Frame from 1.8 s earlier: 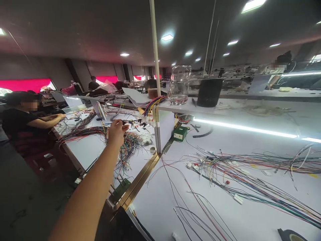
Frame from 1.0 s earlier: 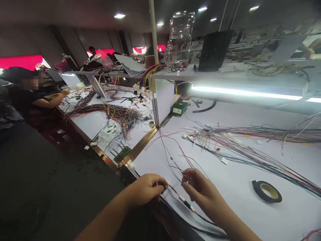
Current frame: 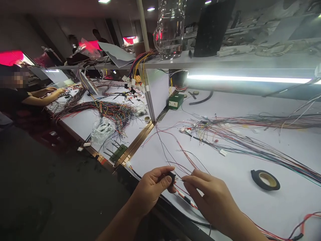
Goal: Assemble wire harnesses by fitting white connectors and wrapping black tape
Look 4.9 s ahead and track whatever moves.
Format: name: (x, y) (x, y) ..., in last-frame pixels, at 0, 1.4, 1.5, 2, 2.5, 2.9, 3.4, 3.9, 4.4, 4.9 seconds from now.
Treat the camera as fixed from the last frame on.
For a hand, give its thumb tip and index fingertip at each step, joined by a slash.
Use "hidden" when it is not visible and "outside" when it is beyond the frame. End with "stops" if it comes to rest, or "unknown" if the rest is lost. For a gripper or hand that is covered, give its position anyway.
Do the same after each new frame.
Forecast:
black tape roll: (266, 179) (266, 179) (266, 179) (266, 179) (264, 177) (198, 172) (183, 163) (174, 176) (190, 181) (177, 178)
small black connector: (171, 178) (177, 170) (177, 170) (160, 148) (165, 161) (167, 161) (170, 164) (167, 164) (164, 165) (165, 157)
red, black and yellow wire harness: (211, 221) (246, 220) (247, 221) (237, 214) (239, 215) (233, 216) (227, 214) (192, 191) (203, 212) (223, 213)
left hand: (170, 178)/(174, 170) (187, 178)/(185, 178) (185, 176)/(184, 176) (166, 154)/(167, 152) (174, 166)/(172, 165) (176, 167)/(174, 164) (179, 173)/(178, 167) (178, 178)/(176, 176) (175, 167)/(175, 170) (173, 157)/(172, 160)
right hand: (187, 184)/(182, 185) (185, 176)/(188, 187) (183, 175)/(183, 186) (262, 219)/(236, 196) (272, 188)/(263, 175) (213, 176)/(209, 178) (192, 173)/(185, 175) (180, 176)/(176, 163) (184, 175)/(179, 171) (189, 178)/(175, 166)

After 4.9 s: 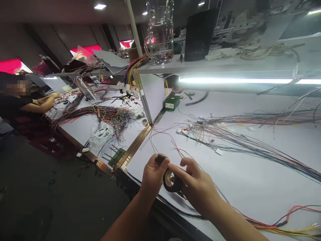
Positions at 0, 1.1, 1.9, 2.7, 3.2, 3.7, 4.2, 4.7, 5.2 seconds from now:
black tape roll: (173, 180) (195, 172) (198, 193) (202, 193) (206, 186) (217, 178) (207, 170) (204, 177) (200, 182)
small black connector: (160, 159) (162, 155) (159, 147) (172, 133) (159, 152) (156, 148) (166, 148) (154, 145) (150, 157)
red, black and yellow wire harness: (216, 213) (222, 212) (215, 206) (218, 204) (224, 205) (217, 200) (215, 199) (209, 195) (208, 199)
left hand: (168, 160)/(167, 162) (178, 160)/(184, 162) (173, 156)/(177, 158) (194, 167)/(197, 160) (197, 176)/(204, 172) (181, 158)/(185, 160) (196, 168)/(196, 168) (193, 182)/(195, 180) (190, 190)/(192, 190)
right hand: (184, 179)/(170, 168) (192, 167)/(187, 164) (202, 184)/(192, 178) (208, 187)/(201, 175) (210, 182)/(205, 172) (216, 180)/(209, 173) (208, 203)/(207, 180) (194, 221)/(199, 194) (195, 224)/(199, 196)

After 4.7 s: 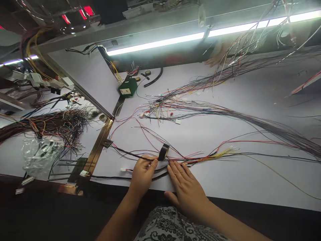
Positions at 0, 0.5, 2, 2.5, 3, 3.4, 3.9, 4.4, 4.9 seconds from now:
black tape roll: (164, 152) (163, 157) (177, 150) (172, 148) (174, 149) hidden hidden hidden (204, 123)
small black connector: (107, 143) (107, 158) (108, 134) (120, 143) (122, 138) (124, 126) (128, 132) (131, 135) (129, 136)
red, black and yellow wire harness: (173, 164) (173, 167) (182, 164) (179, 168) (177, 167) (177, 165) (180, 169) (187, 170) (185, 169)
left hand: (157, 161)/(159, 158) (157, 168)/(159, 167) (158, 150)/(161, 147) (161, 147)/(165, 151) (163, 148)/(166, 155) (164, 150)/(165, 155) (166, 151)/(163, 160) (172, 154)/(167, 155) (159, 147)/(162, 146)
right hand: (166, 191)/(167, 166) (168, 192)/(167, 168) (174, 154)/(170, 151) (172, 151)/(170, 144) (178, 151)/(172, 146) (166, 160)/(166, 154) (169, 163)/(168, 160) (177, 162)/(175, 158) (186, 148)/(182, 141)

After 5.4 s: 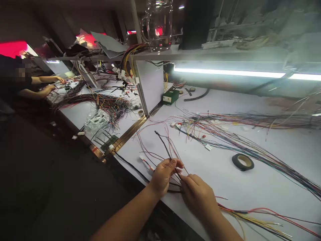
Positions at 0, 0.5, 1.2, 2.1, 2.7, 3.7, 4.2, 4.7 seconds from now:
small black connector: (156, 133) (131, 159) (135, 164) stops
red, black and yellow wire harness: (186, 191) (180, 190) (195, 198) (190, 207) (189, 208) (177, 188) (176, 179) (182, 191)
left hand: (173, 158)/(179, 162) (158, 182)/(153, 182) (181, 194)/(181, 194) (183, 188)/(181, 179) (144, 130)/(142, 124) (154, 121)/(153, 118) (159, 112)/(162, 110) (166, 177)/(166, 174)
right hand: (183, 182)/(180, 180) (183, 190)/(177, 184) (205, 202)/(198, 192) (193, 191)/(186, 178) (191, 195)/(178, 185) unknown

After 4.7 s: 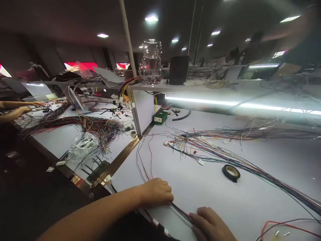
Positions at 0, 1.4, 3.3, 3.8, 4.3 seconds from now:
red, black and yellow wire harness: (188, 219) (205, 230) (203, 226) (203, 226) (211, 228)
left hand: (169, 203)/(168, 200) (193, 232)/(189, 202) unknown

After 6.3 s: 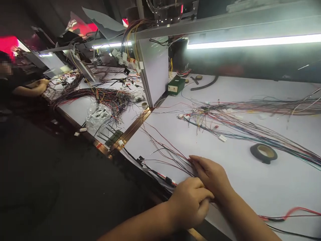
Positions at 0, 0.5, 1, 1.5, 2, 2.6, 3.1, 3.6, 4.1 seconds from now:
red, black and yellow wire harness: (193, 179) (210, 197) (207, 196) (211, 196) (215, 198) (218, 199) (197, 193) (200, 194) (204, 196)
left hand: (208, 201)/(213, 200) (150, 136)/(146, 127) (173, 156)/(176, 152) (164, 143)/(166, 145) (164, 141)/(165, 142) (160, 148)/(159, 149) (151, 162)/(150, 164) (173, 179)/(176, 170) (159, 177)/(156, 156)
right hand: (194, 162)/(189, 158) (195, 163)/(188, 159) (196, 164)/(187, 158) (199, 162)/(190, 154) (200, 159)/(192, 152) (197, 160)/(190, 156) (187, 173)/(178, 171) (188, 167)/(181, 158) (187, 168)/(181, 160)

